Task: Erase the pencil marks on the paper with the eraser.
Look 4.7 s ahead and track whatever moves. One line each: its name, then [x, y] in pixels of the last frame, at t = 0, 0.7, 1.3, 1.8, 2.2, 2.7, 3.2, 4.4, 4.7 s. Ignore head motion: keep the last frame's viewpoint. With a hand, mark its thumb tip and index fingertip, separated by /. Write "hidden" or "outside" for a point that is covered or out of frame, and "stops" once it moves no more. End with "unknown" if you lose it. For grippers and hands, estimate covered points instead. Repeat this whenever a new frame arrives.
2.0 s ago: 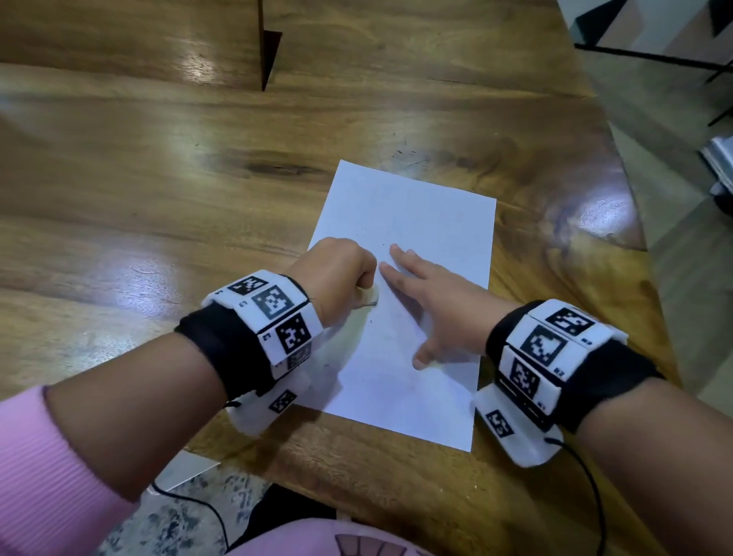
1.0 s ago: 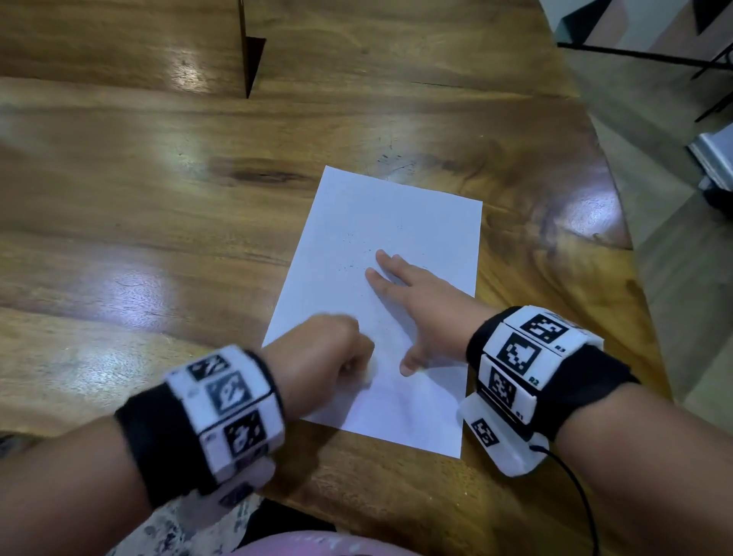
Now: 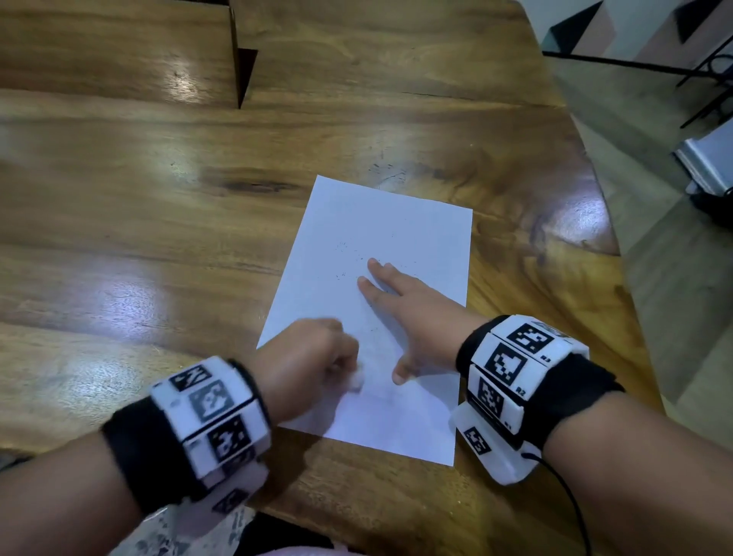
small white eraser: [354, 379] [352, 409] [352, 401] [371, 357] [375, 367] [370, 390] [363, 407] [364, 422] [363, 434]
left hand: [356, 370]/[349, 373] [347, 384]/[352, 392] [346, 394]/[349, 399] [375, 351]/[363, 352] [378, 363]/[369, 361] [362, 374]/[363, 380] [356, 399]/[355, 405] [362, 412]/[361, 421] [357, 432]/[360, 436]
right hand: [390, 374]/[359, 269] [389, 374]/[358, 269] [423, 364]/[385, 272] [423, 374]/[391, 279] [425, 373]/[392, 278] [423, 378]/[385, 285] [418, 390]/[386, 284] stops

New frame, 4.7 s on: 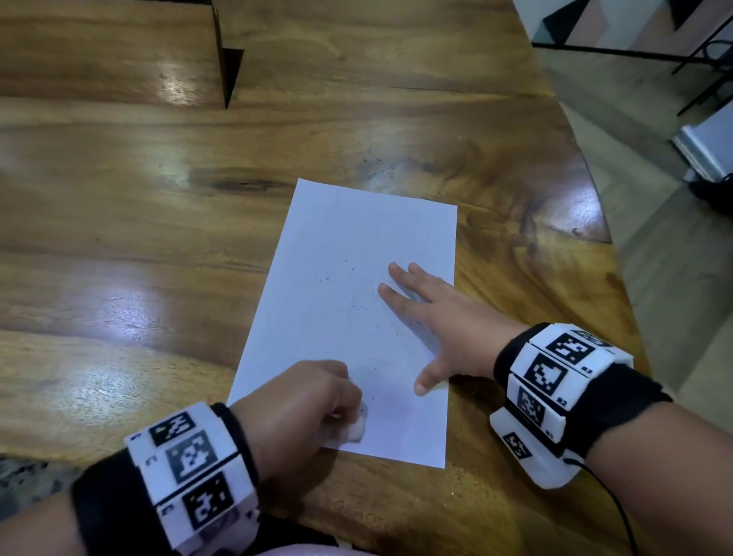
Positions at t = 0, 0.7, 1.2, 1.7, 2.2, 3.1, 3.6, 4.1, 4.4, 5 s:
small white eraser: [355, 428] [387, 325] [391, 341] [394, 380] [373, 406] [388, 370] [398, 361] [388, 403] [407, 355] [395, 401]
left hand: [349, 426]/[351, 430] [392, 317]/[388, 317] [393, 329]/[390, 333] [386, 371]/[385, 379] [370, 398]/[371, 405] [390, 363]/[383, 368] [398, 354]/[391, 359] [391, 388]/[393, 386] [411, 348]/[402, 354] [407, 393]/[395, 391]
right hand: [409, 387]/[377, 276] [407, 389]/[385, 268] [408, 389]/[384, 268] [409, 390]/[386, 269] [407, 390]/[386, 268] [408, 389]/[386, 268] [410, 391]/[386, 270] [420, 411]/[396, 272] stops

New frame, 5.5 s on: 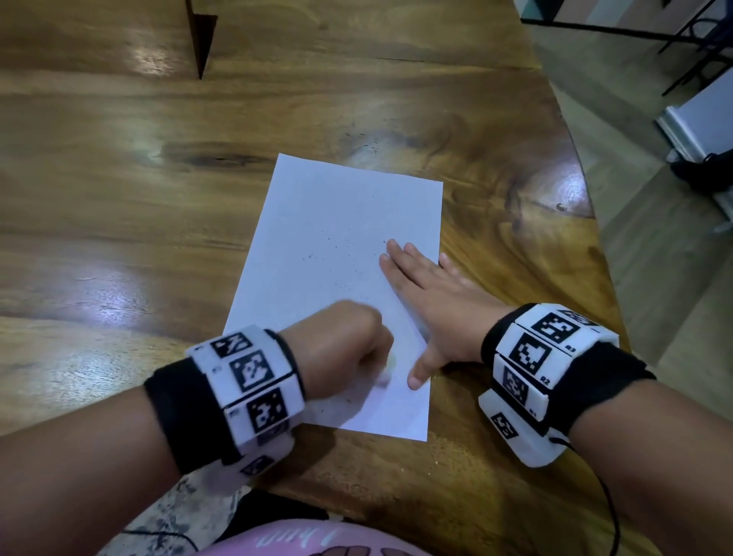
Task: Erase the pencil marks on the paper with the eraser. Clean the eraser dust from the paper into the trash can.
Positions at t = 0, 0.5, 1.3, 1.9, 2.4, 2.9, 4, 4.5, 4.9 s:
small white eraser: [385, 371] [378, 337] [369, 342] [347, 398] [376, 396] [371, 364] [243, 197] [226, 196] [226, 196]
left hand: [383, 356]/[380, 356] [381, 329]/[378, 331] [372, 334]/[366, 336] [335, 378]/[337, 386] [372, 377]/[376, 378] [365, 351]/[366, 353] [251, 193]/[241, 193] [252, 238]/[248, 230] [268, 282]/[252, 248]
right hand: [402, 390]/[380, 250] [403, 389]/[380, 251] [402, 388]/[379, 250] [403, 390]/[380, 251] [402, 390]/[381, 250] [400, 391]/[379, 250] [400, 385]/[380, 248] [397, 221]/[418, 173] [395, 220]/[421, 175]

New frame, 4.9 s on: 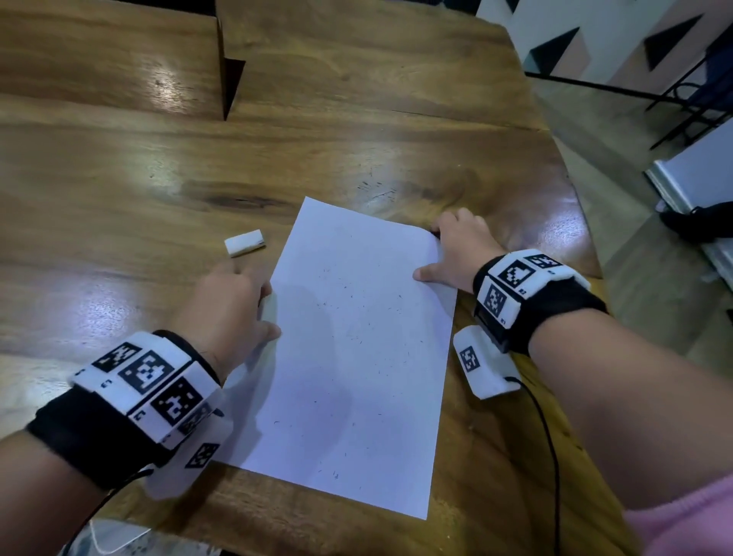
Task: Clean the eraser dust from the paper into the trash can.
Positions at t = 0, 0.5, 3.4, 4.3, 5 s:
white sheet of paper: [347, 349] [351, 345] hidden outside outside
left hand: [280, 329]/[267, 293] [274, 343]/[270, 296] unknown
right hand: [410, 270]/[436, 227] [461, 280]/[475, 274] unknown

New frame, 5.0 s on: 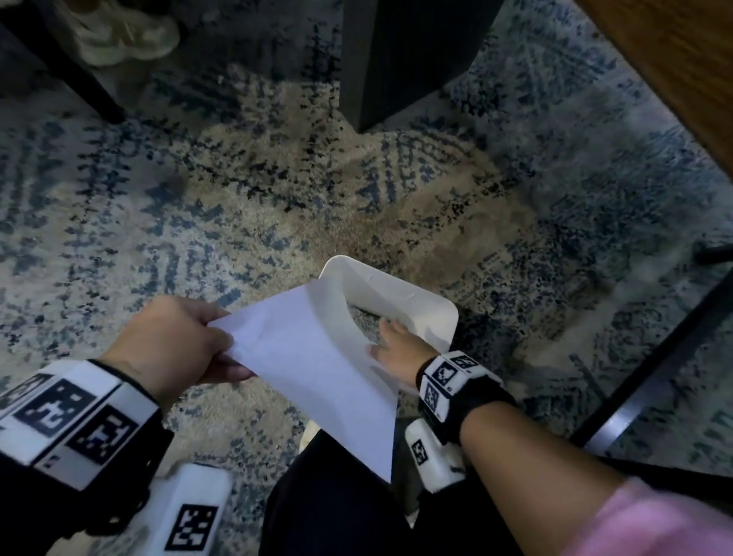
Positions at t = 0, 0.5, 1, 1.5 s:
white sheet of paper: [326, 361] [323, 358] [322, 379] [322, 369]
left hand: [222, 346]/[247, 346] [220, 334]/[242, 336] [224, 339]/[249, 339] [213, 332]/[241, 332]
right hand: [364, 346]/[379, 321] [333, 364]/[341, 319] [292, 365]/[294, 325] [350, 356]/[365, 358]

